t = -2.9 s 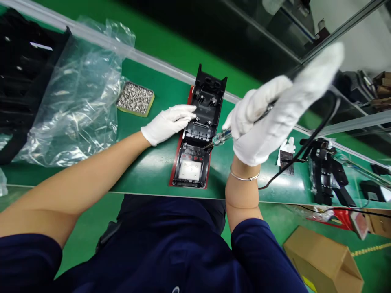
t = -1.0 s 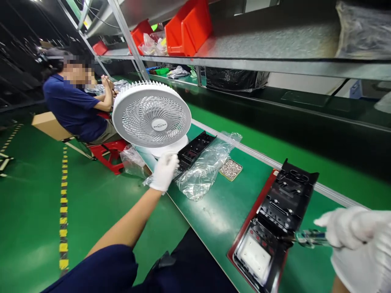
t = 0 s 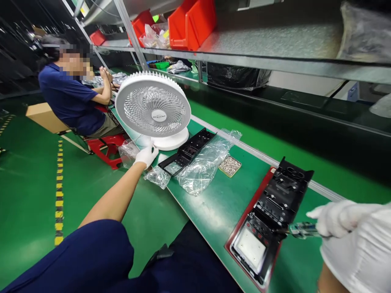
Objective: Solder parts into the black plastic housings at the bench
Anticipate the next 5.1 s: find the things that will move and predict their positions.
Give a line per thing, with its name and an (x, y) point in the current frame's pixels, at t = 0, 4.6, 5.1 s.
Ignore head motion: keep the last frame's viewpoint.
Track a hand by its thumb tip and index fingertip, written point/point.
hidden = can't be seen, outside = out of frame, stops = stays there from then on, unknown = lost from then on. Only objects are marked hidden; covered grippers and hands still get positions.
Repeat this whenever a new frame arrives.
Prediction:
white desk fan: (156, 113) (142, 111) (139, 110)
left hand: (159, 151)/(154, 149) (157, 144)/(155, 146) (155, 154)/(154, 147)

